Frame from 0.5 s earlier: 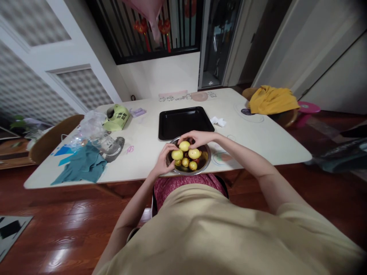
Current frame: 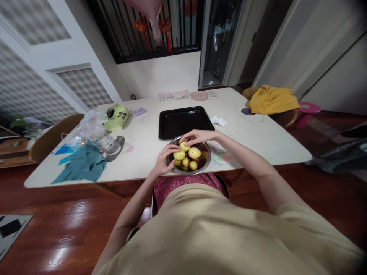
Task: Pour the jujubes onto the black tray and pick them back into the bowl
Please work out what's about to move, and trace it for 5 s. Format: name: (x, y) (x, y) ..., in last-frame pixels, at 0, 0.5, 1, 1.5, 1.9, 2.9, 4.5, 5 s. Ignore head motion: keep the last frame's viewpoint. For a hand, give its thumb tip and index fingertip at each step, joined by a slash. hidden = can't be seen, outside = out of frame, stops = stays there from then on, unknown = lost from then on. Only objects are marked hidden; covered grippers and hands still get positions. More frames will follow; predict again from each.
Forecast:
stainless steel bowl: (189, 154) (189, 154) (189, 154) (189, 154) (188, 154) (188, 154) (184, 115) (196, 114)
large pale yellow jujube: (185, 146) (184, 148) (165, 128) stops
large pale yellow jujube: (179, 154) (185, 164) (185, 164) (185, 164) (185, 164) (185, 164) (174, 133) (172, 133)
left hand: (177, 160)/(181, 153) (177, 158)/(181, 152) (178, 158)/(181, 151) (170, 149)/(174, 146) (166, 145)/(171, 142) (168, 146)/(172, 143) (182, 133)/(177, 123) (182, 134)/(176, 124)
right hand: (186, 147)/(178, 145) (186, 142)/(181, 144) (186, 144)/(181, 142) (192, 143)/(188, 138) (207, 140)/(203, 140) (202, 146)/(199, 142) (189, 106)/(189, 106) (197, 105)/(196, 101)

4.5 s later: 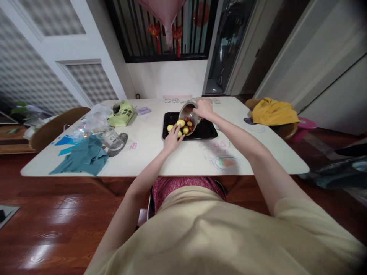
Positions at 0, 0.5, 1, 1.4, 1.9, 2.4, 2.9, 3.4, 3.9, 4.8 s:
stainless steel bowl: (189, 118) (200, 117) (212, 118) (213, 117) (192, 155) stops
small golden jujube: hidden hidden (204, 132) (204, 132) (204, 132) (204, 132) (200, 133) (202, 139) (198, 157) (195, 157)
left hand: (185, 135)/(181, 125) (185, 136)/(180, 126) (181, 139)/(178, 127) (174, 144)/(170, 133) (173, 144)/(176, 136) (180, 153)/(186, 145) (180, 155)/(188, 148) (181, 154)/(187, 149) (181, 154)/(187, 149) (184, 135)/(184, 132)
right hand: (194, 110)/(194, 109) (202, 110)/(201, 106) (218, 109)/(218, 107) (223, 109)/(222, 109) (200, 145)/(198, 146) (199, 132)/(198, 129) (194, 135)/(194, 134) (196, 143)/(193, 138) (198, 161)/(192, 157) (204, 157)/(196, 159)

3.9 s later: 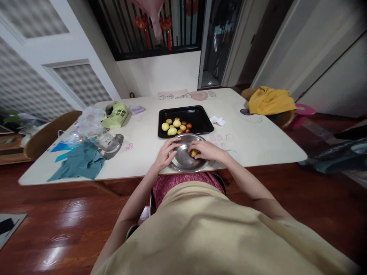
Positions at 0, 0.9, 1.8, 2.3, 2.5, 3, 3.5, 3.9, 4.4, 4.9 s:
small yellow-brown mottled jujube: (180, 131) hidden (179, 130) (180, 128) (185, 142) (186, 147) stops
small dark red jujube: (188, 131) (188, 131) (188, 131) (188, 131) (188, 131) (188, 131) (188, 131) (188, 131) (194, 125) (200, 124)
left hand: (176, 152)/(183, 146) (180, 132)/(180, 129) (181, 133)/(181, 129) (182, 132)/(182, 127) (187, 146)/(188, 143) (186, 150)/(189, 148) (177, 151)/(179, 151) (175, 154)/(181, 155) stops
right hand: (195, 157)/(189, 154) (201, 153)/(193, 156) (201, 153)/(194, 158) (201, 153)/(195, 159) (201, 153)/(195, 159) (200, 153)/(195, 159) (205, 150)/(197, 155) (195, 128)/(194, 128) (190, 131)/(191, 128) (195, 127)/(196, 123)

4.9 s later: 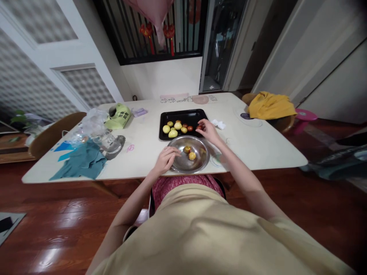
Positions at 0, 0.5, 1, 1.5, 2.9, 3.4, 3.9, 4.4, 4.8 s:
small dark red jujube: (200, 127) (195, 148) stops
small dark red jujube: (190, 128) (190, 128) (190, 128) (190, 128) (183, 142) (180, 151) stops
left hand: (175, 156)/(181, 158) (174, 155)/(181, 158) (174, 155)/(181, 158) (175, 143)/(178, 143) (184, 147)/(186, 142) (182, 155)/(183, 151) (179, 155)/(180, 151) (180, 152)/(180, 150) (174, 150)/(180, 153)
right hand: (196, 130)/(197, 126) (196, 153)/(191, 151) (197, 153)/(192, 151) (205, 148)/(200, 150) (206, 148)/(199, 153) stops

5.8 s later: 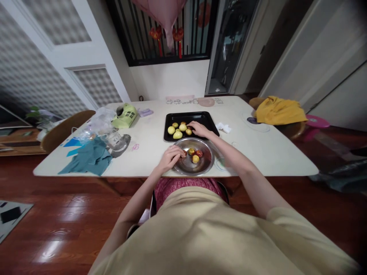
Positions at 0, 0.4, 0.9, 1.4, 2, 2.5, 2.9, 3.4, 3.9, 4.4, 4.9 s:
small reddish-brown jujube: (189, 127) (197, 128) (188, 159) stops
small yellow-brown mottled jujube: (183, 124) (183, 124) (183, 124) (183, 124) (183, 124) (181, 123) (180, 122) (185, 128) (191, 162) stops
left hand: (181, 155)/(186, 158) (180, 154)/(185, 158) (174, 154)/(183, 158) (173, 154)/(181, 160) (172, 142)/(177, 142) (178, 124)/(185, 124) (179, 125)/(183, 125) (188, 133)/(189, 126) (192, 168)/(196, 162) (191, 168)/(194, 166) (186, 164)/(188, 164)
right hand: (192, 131)/(186, 127) (197, 131)/(195, 126) (190, 162)/(183, 159) (189, 164)/(183, 160) (204, 157)/(198, 159) (204, 157)/(198, 162) stops

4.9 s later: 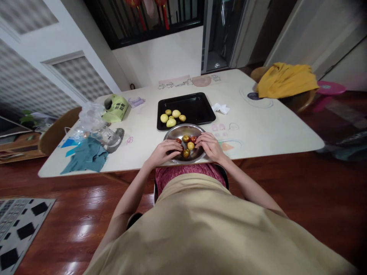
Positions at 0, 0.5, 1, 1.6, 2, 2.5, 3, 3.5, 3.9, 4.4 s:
small yellow-green jujube: hidden hidden hidden hidden (188, 126) (196, 144) stops
left hand: (181, 153)/(184, 152) (174, 147)/(181, 151) (177, 147)/(183, 151) (177, 147)/(183, 151) (177, 146)/(182, 151) (176, 146)/(182, 151) (176, 146)/(182, 151) (167, 137)/(176, 140) (170, 116)/(171, 109) (171, 111)/(173, 109)
right hand: (201, 142)/(195, 149) (203, 139)/(196, 147) (178, 116)/(174, 117) (175, 119)/(171, 118) (185, 131)/(184, 125) (194, 149)/(190, 143) (193, 149)/(192, 146) (200, 142)/(197, 147) stops

